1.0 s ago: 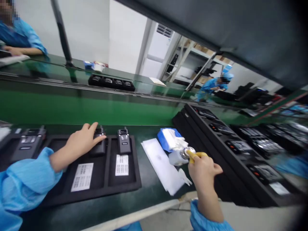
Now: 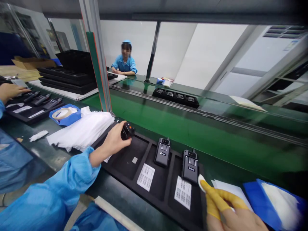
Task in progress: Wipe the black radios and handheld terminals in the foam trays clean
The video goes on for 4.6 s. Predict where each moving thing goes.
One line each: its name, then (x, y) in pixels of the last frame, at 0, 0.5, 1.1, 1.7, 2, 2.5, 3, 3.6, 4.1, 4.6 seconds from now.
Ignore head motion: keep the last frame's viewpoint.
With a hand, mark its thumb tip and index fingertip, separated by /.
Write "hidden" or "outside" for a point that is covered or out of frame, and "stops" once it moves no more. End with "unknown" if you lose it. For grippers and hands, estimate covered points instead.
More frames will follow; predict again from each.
black handheld radio: (127, 132) (135, 172) (137, 169) (138, 169) (137, 170) (137, 170) (134, 171) (137, 171) (136, 168) (135, 171)
small white cleaning wipe: (201, 182) (149, 164) (148, 161) (145, 164) (144, 163) (143, 168) (140, 163) (148, 170) (149, 169) (144, 165)
left hand: (129, 138)/(127, 124) (133, 182)/(144, 164) (133, 181)/(145, 162) (139, 180)/(145, 161) (136, 181)/(145, 162) (135, 181)/(144, 162) (136, 182)/(144, 162) (134, 182)/(145, 163) stops
right hand: (210, 198)/(204, 193) (158, 178)/(148, 168) (157, 176)/(146, 170) (151, 179)/(143, 177) (153, 177)/(144, 172) (155, 182)/(143, 179) (149, 179)/(140, 176) (155, 182)/(147, 174) (155, 182)/(149, 173) (154, 180)/(144, 170)

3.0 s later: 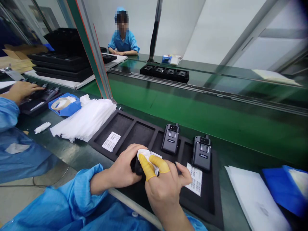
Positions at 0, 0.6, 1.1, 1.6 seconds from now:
small white cleaning wipe: (143, 154) (154, 159) (155, 158) (148, 156)
right hand: (155, 171)/(144, 168) (161, 172)/(152, 164) (161, 171)/(155, 162) (161, 172)/(149, 161)

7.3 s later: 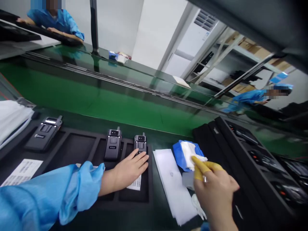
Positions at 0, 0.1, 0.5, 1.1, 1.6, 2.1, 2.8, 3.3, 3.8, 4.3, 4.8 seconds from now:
small white cleaning wipe: (194, 158) (169, 146) (148, 138) (147, 139) (146, 137) (143, 136) (144, 139) (141, 135) (146, 138) (152, 142) (142, 135)
left hand: (140, 170)/(148, 165) (139, 170)/(146, 165) (139, 170)/(143, 163) (140, 175)/(145, 169) stops
right hand: (199, 171)/(196, 173) (178, 158)/(174, 159) (154, 146)/(149, 147) (153, 146)/(149, 151) (152, 145)/(148, 150) (150, 143)/(145, 147) (150, 144)/(146, 147) (148, 141)/(144, 144) (157, 145)/(149, 145) (161, 147)/(156, 149) (148, 142)/(143, 147)

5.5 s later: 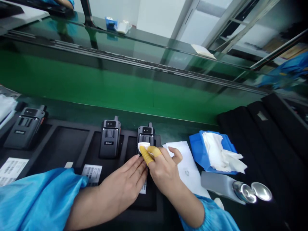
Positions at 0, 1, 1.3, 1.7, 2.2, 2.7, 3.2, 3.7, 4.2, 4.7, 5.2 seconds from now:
small white cleaning wipe: (143, 146) (181, 152) (267, 185) (183, 153) (115, 126) (108, 126) (116, 125) (116, 123) (108, 126) (125, 123) (110, 122)
left hand: (141, 183)/(148, 170) (139, 179)/(147, 170) (136, 191)/(141, 176) (103, 183)/(109, 166) (106, 198)/(114, 167) (100, 195)/(115, 168) (101, 193)/(115, 167) (100, 191)/(116, 168) (98, 188)/(115, 168) stops
right hand: (151, 157)/(144, 155) (194, 171)/(185, 176) (281, 211)/(265, 205) unknown

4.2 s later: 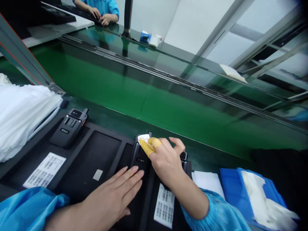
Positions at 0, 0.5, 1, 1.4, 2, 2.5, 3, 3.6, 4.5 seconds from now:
small white cleaning wipe: (143, 139) (161, 139) (147, 135) (158, 139) (154, 141) (142, 135) (153, 140) (140, 159) (139, 158)
left hand: (121, 202)/(142, 184) (120, 200)/(142, 183) (121, 200)/(142, 184) (118, 199)/(142, 183) (124, 203)/(142, 185) (126, 206)/(143, 186) (129, 209)/(142, 187) (135, 213)/(141, 188) (133, 212)/(140, 188)
right hand: (154, 149)/(149, 155) (171, 151)/(164, 155) (154, 146)/(148, 150) (168, 152)/(160, 158) (166, 150)/(159, 156) (148, 144)/(143, 149) (164, 154)/(156, 159) (147, 172)/(139, 163) (146, 174)/(140, 177)

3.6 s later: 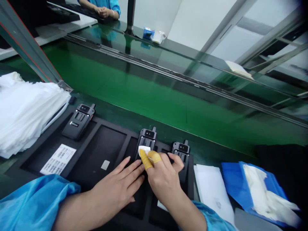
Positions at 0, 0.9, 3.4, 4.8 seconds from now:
small white cleaning wipe: (144, 150) (143, 150) (198, 154) (149, 129)
right hand: (151, 162)/(143, 154) (150, 164)/(144, 167) (213, 171)/(202, 162) (158, 139)/(152, 145)

